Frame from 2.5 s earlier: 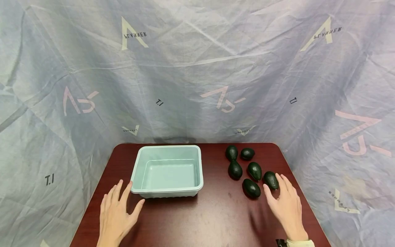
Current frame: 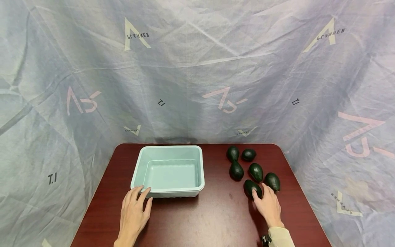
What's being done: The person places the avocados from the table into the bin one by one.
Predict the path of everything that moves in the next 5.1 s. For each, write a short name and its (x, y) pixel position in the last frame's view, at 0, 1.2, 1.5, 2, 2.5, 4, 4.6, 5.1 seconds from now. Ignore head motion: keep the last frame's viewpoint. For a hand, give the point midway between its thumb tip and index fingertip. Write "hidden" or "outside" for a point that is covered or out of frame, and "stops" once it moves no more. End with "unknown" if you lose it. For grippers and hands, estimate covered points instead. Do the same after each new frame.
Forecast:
dark green avocado: (252, 189) (251, 189) (251, 189) (251, 189) (252, 187) (257, 178) (254, 176) (251, 173)
right hand: (259, 187) (254, 187) (252, 188) (253, 188) (255, 186) (259, 176) (256, 173) (252, 173)

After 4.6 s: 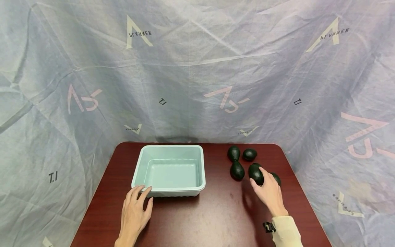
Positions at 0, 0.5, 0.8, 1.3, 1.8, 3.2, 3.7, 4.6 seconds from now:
dark green avocado: (256, 176) (253, 174) (250, 173) (245, 172) (240, 171) (215, 171) (206, 170) (193, 173)
right hand: (257, 173) (253, 173) (251, 173) (246, 171) (239, 170) (215, 171) (206, 170) (193, 173)

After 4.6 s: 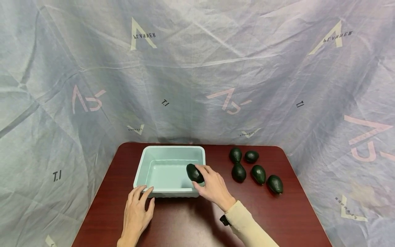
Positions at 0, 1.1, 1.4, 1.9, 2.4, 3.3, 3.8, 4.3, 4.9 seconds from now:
dark green avocado: (195, 174) (191, 177) (184, 185) stops
right hand: (194, 174) (191, 176) (191, 175) (193, 175) (194, 175) (206, 169) (214, 167) (220, 167) (225, 168)

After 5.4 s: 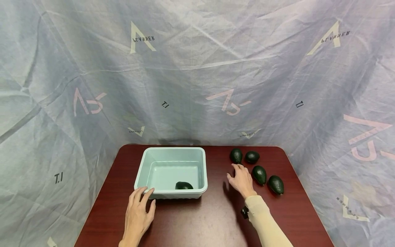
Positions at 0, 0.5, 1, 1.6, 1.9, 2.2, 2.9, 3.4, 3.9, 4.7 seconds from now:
dark green avocado: (239, 173) (241, 173) (243, 172) (245, 173) (245, 172) (245, 172) (244, 170) (242, 166) (241, 162) (235, 157)
right hand: (231, 169) (238, 169) (241, 170) (245, 171) (245, 171) (245, 171) (244, 168) (243, 164) (241, 161) (235, 155)

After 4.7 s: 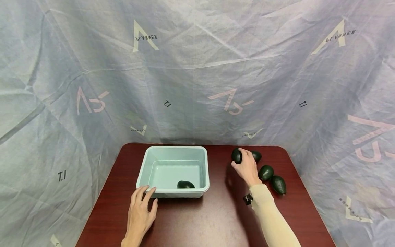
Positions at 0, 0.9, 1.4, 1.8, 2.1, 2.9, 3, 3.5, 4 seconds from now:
dark green avocado: (237, 156) (224, 149) (216, 146) (208, 147) (202, 147) (190, 155) (188, 156) (186, 158) (186, 160)
right hand: (237, 155) (222, 148) (214, 145) (207, 145) (201, 146) (187, 154) (186, 156) (185, 158) (183, 160)

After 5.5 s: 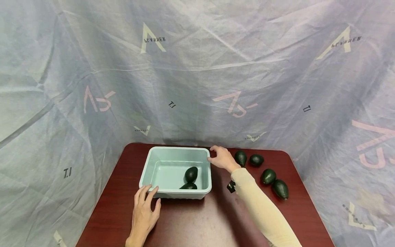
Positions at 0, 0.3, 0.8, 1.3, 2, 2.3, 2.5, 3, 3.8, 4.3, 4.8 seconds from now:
right hand: (209, 154) (214, 155) (217, 159) (222, 163) (234, 164) (240, 167) (243, 168) (254, 170) (269, 173) (269, 174) (266, 172)

